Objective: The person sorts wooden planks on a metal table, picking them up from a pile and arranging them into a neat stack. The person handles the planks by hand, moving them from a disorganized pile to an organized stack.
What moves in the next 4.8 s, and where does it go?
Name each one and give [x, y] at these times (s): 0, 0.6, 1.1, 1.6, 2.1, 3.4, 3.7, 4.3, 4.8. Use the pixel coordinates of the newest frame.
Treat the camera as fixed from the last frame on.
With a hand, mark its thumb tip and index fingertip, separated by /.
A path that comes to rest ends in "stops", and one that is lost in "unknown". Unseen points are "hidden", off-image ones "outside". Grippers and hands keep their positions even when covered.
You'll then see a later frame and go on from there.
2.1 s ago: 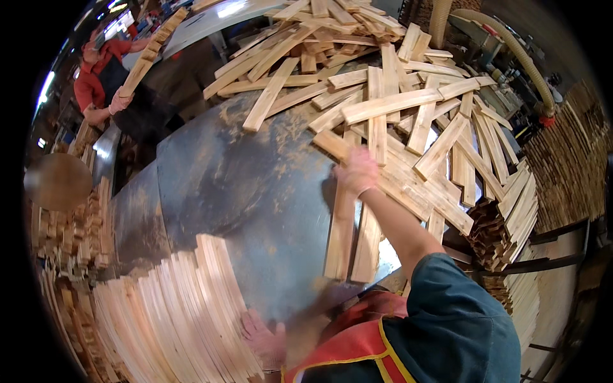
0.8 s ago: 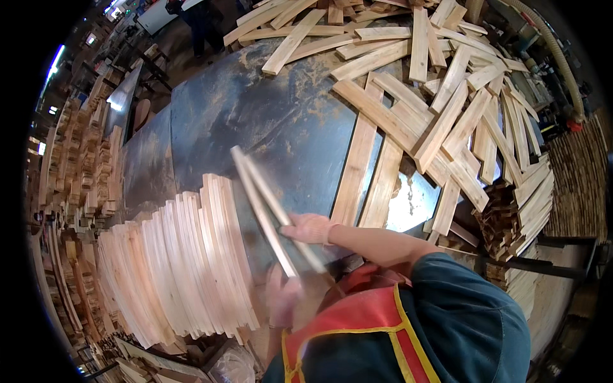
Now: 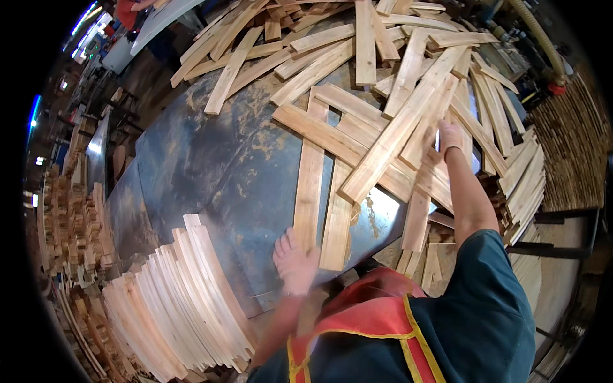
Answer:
pinkish wooden plank: [310, 172] [228, 196] [223, 282] hidden hidden hidden hidden hidden hidden
tan wooden plank: [345, 146] [345, 146] [345, 146] [345, 146] [313, 198] [261, 260] [252, 264] [227, 278] [236, 284]
pale wooden plank: [430, 120] [394, 159] [249, 263] [224, 277] hidden hidden hidden hidden hidden
pale wooden plank: hidden [378, 153] [237, 264] [217, 283] hidden hidden hidden hidden hidden
pale wooden plank: [400, 124] [400, 124] [400, 124] [374, 143] [374, 158] [235, 278] [235, 278] hidden hidden
knotty wooden plank: hidden hidden hidden [321, 119] [321, 119] [321, 119] [281, 144] [233, 279] [248, 285]
pale wooden plank: hidden hidden hidden [386, 136] [386, 136] [386, 136] [386, 136] [386, 136] [341, 161]
pale wooden plank: hidden hidden hidden [406, 168] [406, 168] [406, 168] [406, 168] [406, 168] [381, 180]
left hand: [315, 249]/[289, 230] [233, 274]/[214, 255] [273, 327]/[257, 315] [287, 297]/[261, 280] [289, 186]/[274, 169] [283, 272]/[277, 259] [265, 282]/[277, 268] [264, 301]/[241, 292] [342, 286]/[316, 264]
right hand: [439, 118]/[443, 119] [396, 162]/[390, 155] [255, 289]/[261, 277] [347, 155]/[362, 135] [366, 146]/[390, 121] [270, 214]/[281, 206] [289, 145]/[297, 139] [270, 314]/[266, 296] [357, 194]/[355, 174]

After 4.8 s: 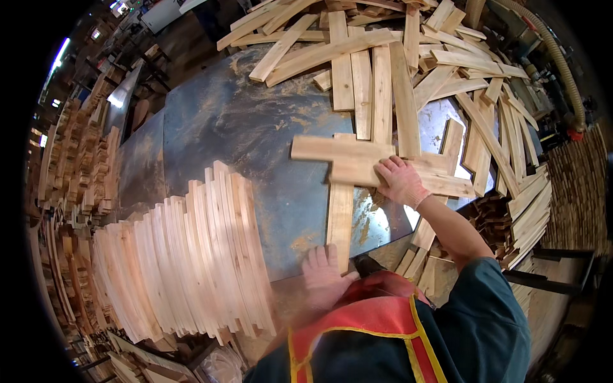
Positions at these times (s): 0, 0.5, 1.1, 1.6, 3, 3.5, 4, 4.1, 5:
yellowish wooden plank: [340, 204] [332, 205] [263, 241] hidden hidden hidden hidden hidden hidden
pale wooden plank: [369, 153] [347, 144] [303, 222] hidden hidden hidden hidden hidden hidden
pale wooden plank: [402, 179] [371, 154] [304, 209] hidden hidden hidden hidden hidden hidden
bundle of wooden planks: hidden hidden [237, 254] [262, 255] [270, 239] [257, 244] [234, 244] [237, 225] [214, 144]
left hand: [348, 272]/[327, 245] [334, 267]/[317, 243] [290, 299]/[279, 282] [254, 319]/[261, 314] [239, 262]/[221, 240] [200, 309]/[189, 312] [207, 325]/[211, 317] [229, 318]/[235, 314] [176, 183]/[161, 182]
right hand: [380, 185]/[381, 166] [352, 163]/[346, 131] [286, 218]/[286, 202] [271, 230]/[275, 218] [287, 222]/[276, 220] [283, 242]/[279, 223] [266, 229]/[266, 209] [272, 198]/[273, 181] [248, 125]/[258, 124]

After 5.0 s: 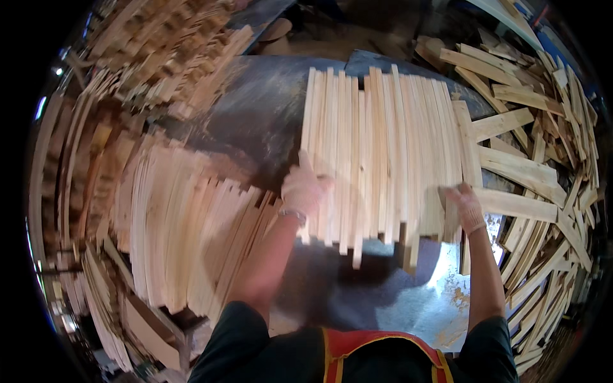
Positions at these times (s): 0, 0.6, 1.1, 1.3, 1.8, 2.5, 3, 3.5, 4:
bundle of wooden planks: [383, 158] [306, 87] [294, 86] stops
tan wooden plank: hidden [485, 191] [474, 215] [447, 246] [355, 256] [270, 273] [272, 279] hidden hidden
pale wooden plank: hidden hidden [512, 227] [511, 249] [450, 256] hidden hidden hidden hidden
pale wooden plank: [469, 158] [469, 158] [469, 158] [469, 158] [469, 158] [469, 158] [469, 158] [448, 179] [360, 282]
pale wooden plank: hidden hidden hidden hidden hidden [510, 202] [510, 202] [501, 231] [360, 265]
left hand: [327, 179]/[299, 155] [236, 98]/[230, 89] [364, 244]/[372, 203] [375, 287]/[380, 247] [311, 312]/[307, 285] [265, 295]/[254, 278] [359, 277]/[349, 243] [419, 242]/[419, 215] [319, 325]/[318, 301]
right hand: [447, 190]/[450, 192] [329, 129]/[343, 118] [426, 232]/[424, 214] [449, 246]/[466, 231] [470, 254]/[467, 249] [313, 284]/[317, 270] [504, 229]/[521, 217] [491, 235]/[496, 214] [350, 270]/[351, 268]

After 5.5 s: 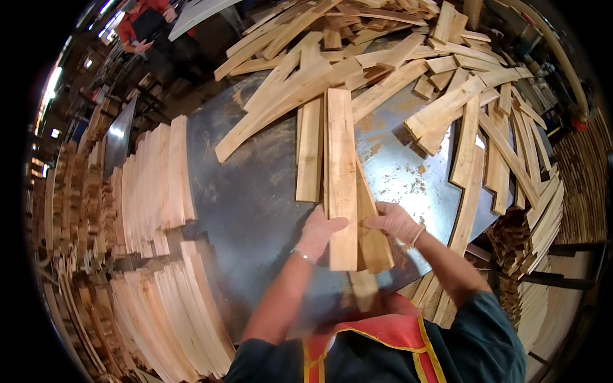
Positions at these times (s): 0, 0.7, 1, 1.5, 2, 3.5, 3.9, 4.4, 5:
pale wooden plank: [341, 177] [217, 309] [210, 307] [214, 305] hidden hidden hidden hidden hidden
tan wooden plank: [369, 215] [260, 294] [221, 302] [225, 306] [225, 306] hidden hidden hidden hidden
knotty wooden plank: hidden [258, 334] [258, 334] [241, 275] [229, 250] [235, 296] hidden hidden hidden
pale wooden plank: hidden [256, 126] [256, 126] [256, 126] [251, 130] [276, 239] [267, 261] [252, 291] hidden
pale wooden plank: hidden hidden hidden hidden hidden [341, 148] [290, 129] [275, 277] [249, 297]
left hand: [341, 220]/[334, 206] [258, 350]/[252, 345] [247, 342]/[222, 332] [300, 282]/[265, 267] [283, 271]/[255, 258] [283, 293]/[257, 281] [285, 315]/[269, 305] [253, 360]/[240, 362] outside/[216, 374]
right hand: [368, 219]/[367, 212] [272, 326]/[276, 311] [239, 336]/[239, 317] [288, 276]/[285, 250] [298, 126]/[285, 99] [351, 156]/[341, 129] [297, 149]/[291, 119] [258, 260]/[265, 264] [183, 307]/[191, 298]

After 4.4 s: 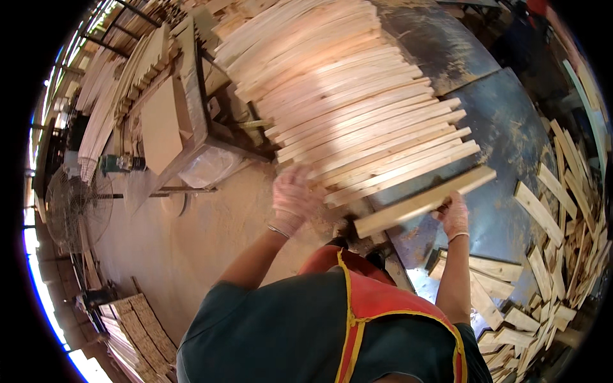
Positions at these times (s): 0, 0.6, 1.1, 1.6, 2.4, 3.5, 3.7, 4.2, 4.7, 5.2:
pale wooden plank: [426, 202] [407, 178] [407, 178] [407, 178] hidden hidden hidden hidden hidden hidden
thin wooden plank: hidden [345, 120] [356, 128] hidden hidden hidden hidden hidden hidden hidden
small bunch of wooden planks: [474, 268] [474, 268] [474, 268] [474, 268] [473, 279] [453, 191] [448, 194] [448, 194] [448, 194] hidden
bunch of wooden planks: hidden hidden hidden hidden [509, 329] [509, 329] [510, 325] [505, 324] [497, 272] [499, 263]
left hand: [318, 189]/[305, 169] [290, 149]/[303, 150] [314, 110]/[319, 96] [287, 61]/[288, 42] [448, 261]/[446, 253] [436, 227]/[458, 201] [487, 283]/[507, 267] [495, 317]/[498, 306] [472, 279]/[479, 265] [446, 298]/[461, 274]
right hand: [448, 187]/[440, 191] [403, 103]/[399, 107] [386, 150]/[387, 104] [468, 292]/[479, 290] [447, 280]/[448, 270] [489, 353]/[487, 355] [497, 344]/[496, 341] [497, 339]/[498, 338] [491, 289]/[496, 284] [469, 299]/[473, 282]

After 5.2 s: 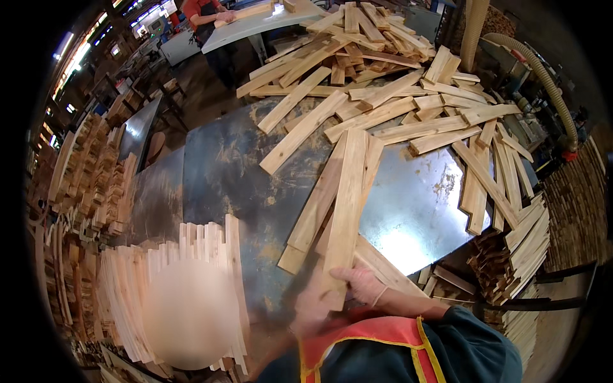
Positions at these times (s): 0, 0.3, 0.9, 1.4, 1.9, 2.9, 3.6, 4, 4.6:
bunch of wooden planks: [330, 206] [342, 207] [299, 233] [247, 284] stops
tan wooden plank: hidden hidden [310, 229] [290, 250] [262, 259] [266, 270] [248, 268] [251, 266] hidden
pale wooden plank: hidden hidden [249, 193] [249, 193] [249, 193] [249, 193] [229, 200] [235, 188] [272, 278]
pale wooden plank: hidden hidden [441, 126] [441, 126] [441, 126] [318, 249] [249, 268] [254, 263] hidden
left hand: [331, 289]/[316, 265] [307, 234]/[286, 215] [302, 264]/[291, 258] [286, 297]/[266, 287] [271, 292]/[268, 293] [288, 324]/[268, 313] [272, 322]/[255, 308] [273, 322]/[257, 308] [265, 361]/[256, 357]
right hand: [334, 268]/[328, 252] [410, 84]/[403, 87] [316, 239]/[313, 224] [320, 282]/[321, 266] [321, 214]/[315, 194] [304, 229]/[307, 233] [259, 200]/[255, 184] [269, 199]/[268, 177] [292, 294]/[290, 272]

